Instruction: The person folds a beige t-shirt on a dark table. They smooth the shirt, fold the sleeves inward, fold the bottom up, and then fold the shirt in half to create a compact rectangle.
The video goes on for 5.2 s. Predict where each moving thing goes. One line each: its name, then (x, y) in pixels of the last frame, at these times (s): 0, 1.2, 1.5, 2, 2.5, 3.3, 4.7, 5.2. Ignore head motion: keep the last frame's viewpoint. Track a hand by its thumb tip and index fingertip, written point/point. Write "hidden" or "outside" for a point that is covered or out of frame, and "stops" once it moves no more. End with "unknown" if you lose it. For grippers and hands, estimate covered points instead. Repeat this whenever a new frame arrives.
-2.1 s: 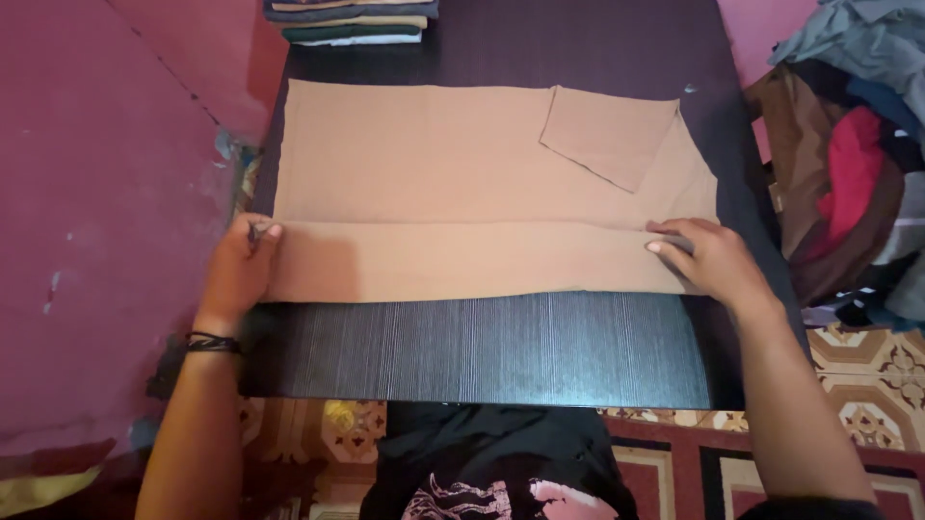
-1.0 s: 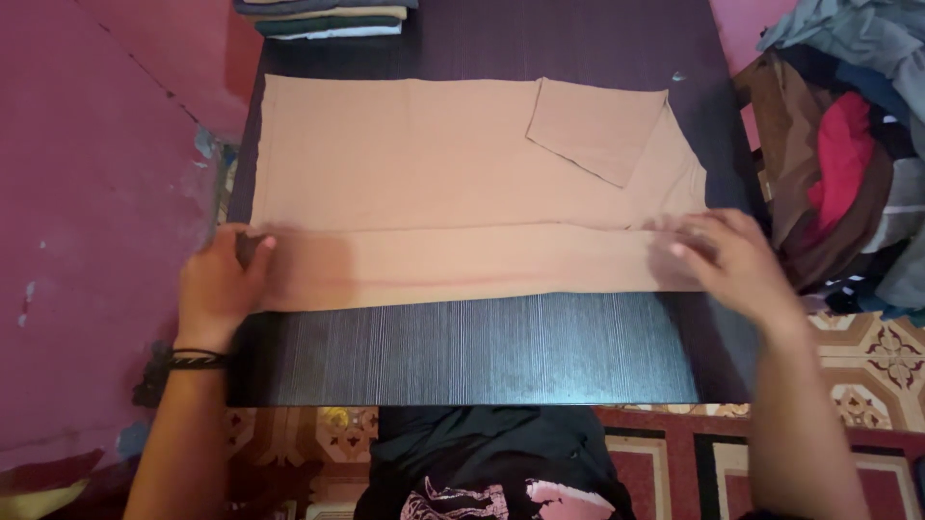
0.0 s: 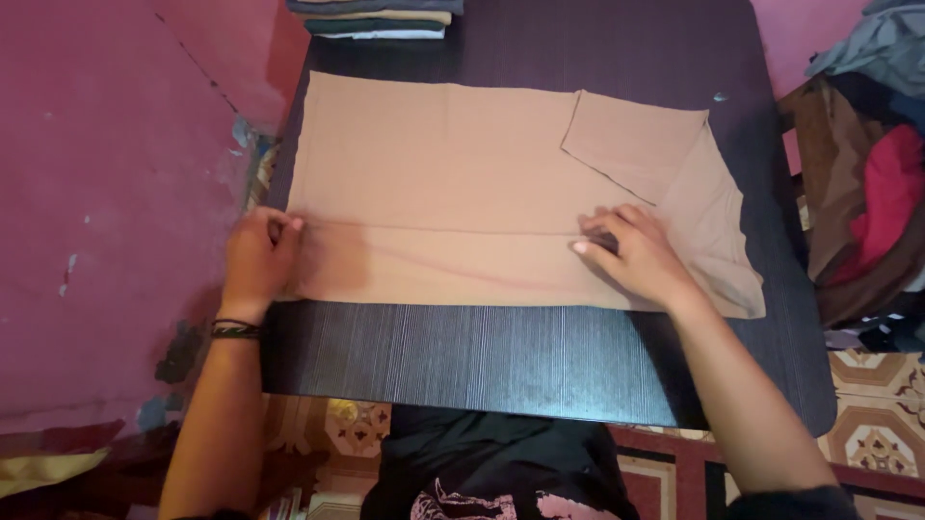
beige t-shirt: (509, 202) (508, 200) (507, 204) (505, 206) (505, 206) (512, 208) (509, 218) (507, 221)
left hand: (299, 225)/(287, 225) (299, 218)/(288, 220) (383, 261)/(375, 231) (398, 312)/(386, 246) (383, 307)/(374, 248) (309, 96)/(311, 103) (290, 180)/(290, 173) (299, 207)/(300, 193)
right hand: (577, 250)/(583, 229) (576, 241)/(586, 231) (569, 253)/(571, 241) (579, 293)/(571, 254) (599, 275)/(596, 223) (670, 113)/(664, 99) (709, 178)/(707, 171) (709, 176)/(706, 177)

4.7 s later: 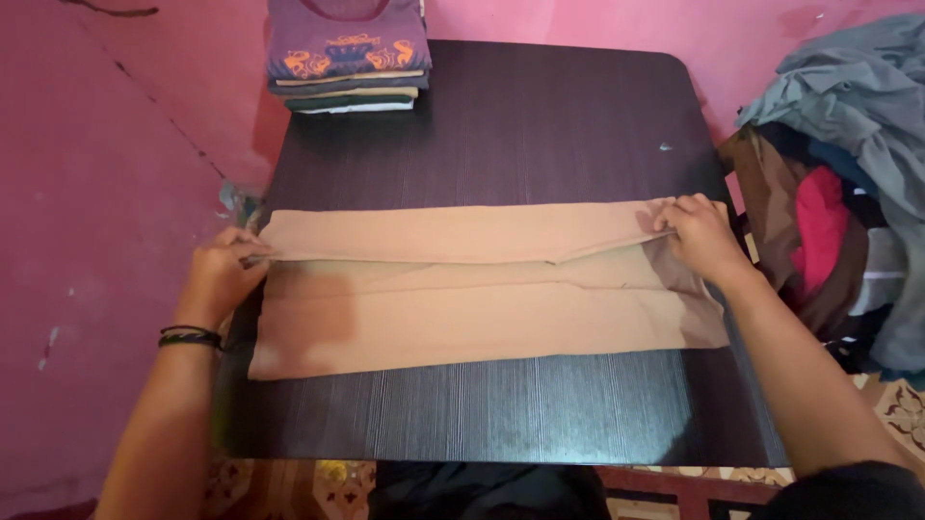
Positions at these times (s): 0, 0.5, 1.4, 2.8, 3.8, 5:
beige t-shirt: (484, 285) (482, 288) (487, 290) (489, 285) (485, 293) (476, 266)
left hand: (270, 261)/(270, 254) (278, 286)/(280, 272) (343, 289)/(335, 249) (412, 303)/(399, 298) (410, 309)/(407, 276) (455, 347)/(459, 288)
right hand: (668, 238)/(664, 232) (667, 237)/(664, 237) (591, 281)/(589, 241) (679, 308)/(678, 306) (570, 281)/(572, 255) (503, 227)/(515, 197)

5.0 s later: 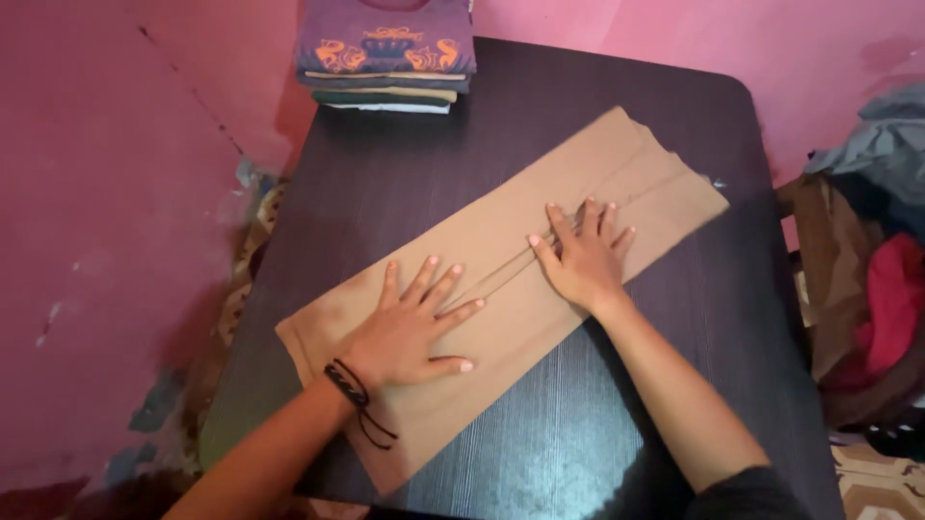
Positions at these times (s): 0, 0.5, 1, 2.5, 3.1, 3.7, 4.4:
beige t-shirt: (499, 279) (535, 255) (551, 235) (547, 283) (544, 208) (547, 197) (555, 202)
left hand: (470, 369)/(479, 304) (558, 363)/(545, 301) (452, 336)/(480, 318) (431, 419)/(437, 423) (470, 171)/(473, 167) (486, 168)/(477, 158) (519, 245)/(508, 201)
right hand: (532, 241)/(548, 209) (551, 221)/(548, 180) (548, 356)/(549, 311) (613, 454)/(605, 453) (625, 191)/(615, 192) (623, 210)/(639, 183) (569, 246)/(595, 210)

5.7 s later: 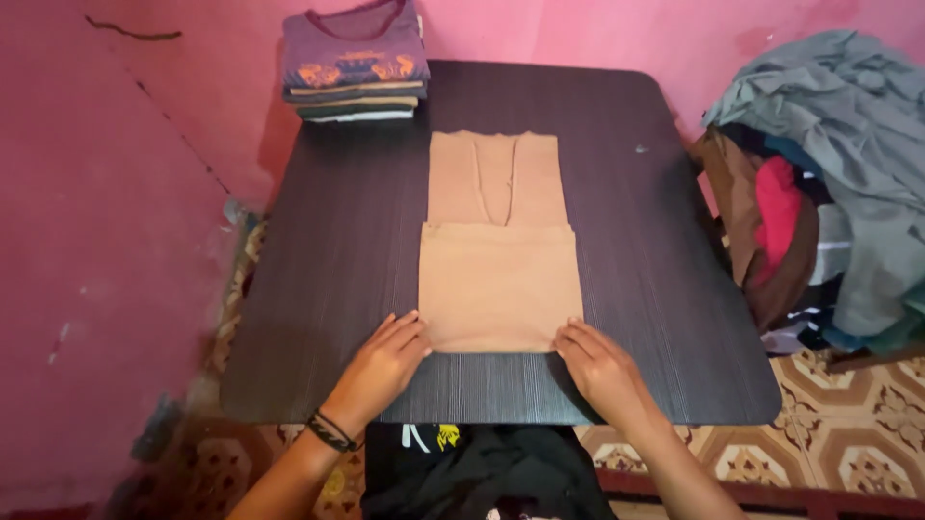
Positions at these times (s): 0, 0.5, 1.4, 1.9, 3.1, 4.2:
beige t-shirt: (499, 248) (505, 284) (504, 262) stops
left hand: (426, 353)/(429, 345) (422, 311)/(427, 309) (452, 216)/(439, 194) (485, 311)/(472, 256) (468, 286)/(462, 247) (432, 213)/(430, 208)
right hand: (562, 355)/(555, 341) (606, 325)/(600, 321) (558, 203)/(569, 197) (521, 288)/(536, 249) (514, 251)/(518, 219) (558, 212)/(565, 199)

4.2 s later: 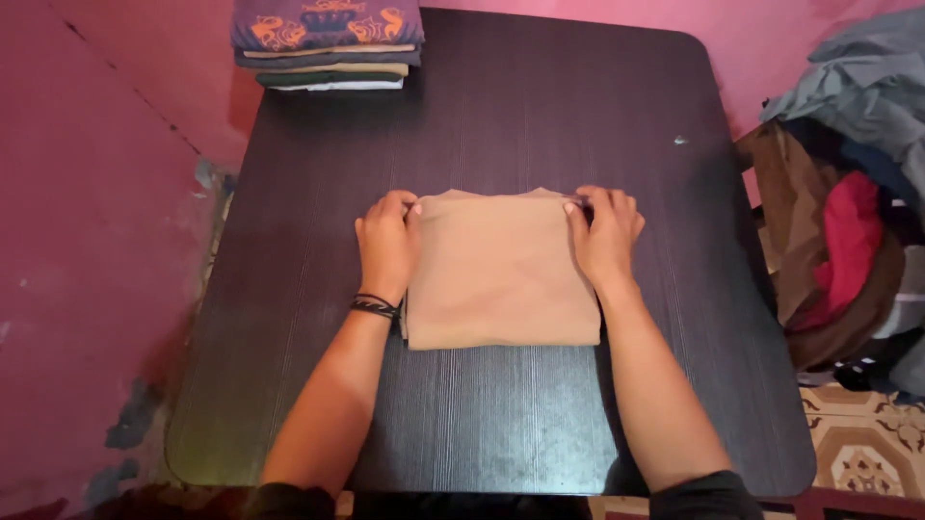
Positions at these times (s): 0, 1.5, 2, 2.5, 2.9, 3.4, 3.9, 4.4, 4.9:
beige t-shirt: (500, 269) (499, 273) (498, 272) (501, 278) (492, 280) (490, 268) (393, 243) (472, 249) (468, 255)
left hand: (416, 210)/(414, 203) (408, 340)/(398, 314) (409, 322)/(399, 313) (406, 328)/(394, 298) (302, 252)/(303, 252) (271, 249)/(272, 244) (264, 253)/(265, 249) (298, 266)/(296, 264) (415, 310)/(386, 295)
right hand: (569, 211)/(579, 196) (592, 345)/(605, 311) (590, 318)/(595, 319) (591, 324)/(605, 294) (422, 366)/(401, 328) (409, 315)/(416, 317) (431, 198)/(410, 177) (562, 288)/(576, 270) (572, 283)/(580, 281)

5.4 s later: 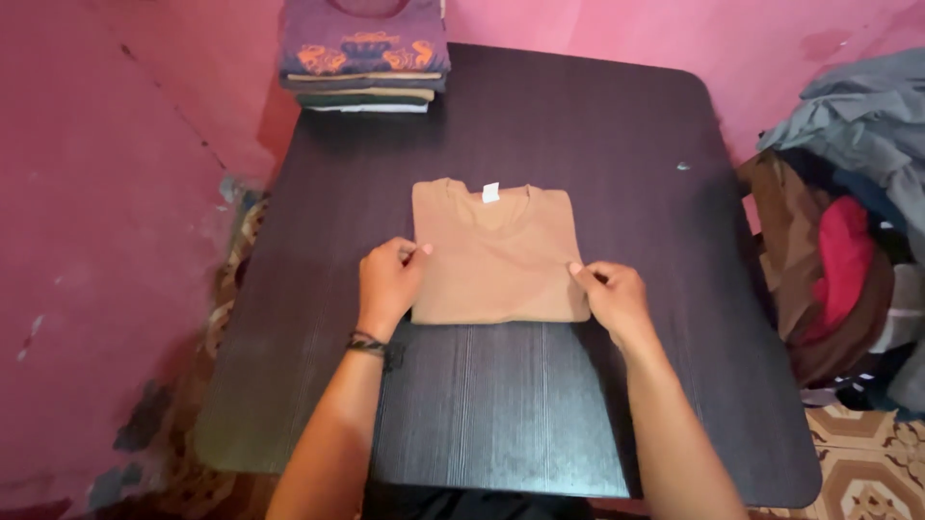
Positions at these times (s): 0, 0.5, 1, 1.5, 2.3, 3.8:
beige t-shirt: (496, 257) (495, 257) (496, 250) (502, 250) (494, 252) (365, 97)
left hand: (424, 250)/(417, 251) (419, 221)/(406, 233) (419, 199)/(413, 201) (497, 308)/(483, 249) (439, 250)/(414, 266) (264, 47)/(265, 61)
right hand: (574, 270)/(577, 277) (565, 229)/(573, 239) (570, 204)/(576, 207) (529, 284)/(540, 253) (547, 267)/(576, 259) (448, 52)/(448, 56)

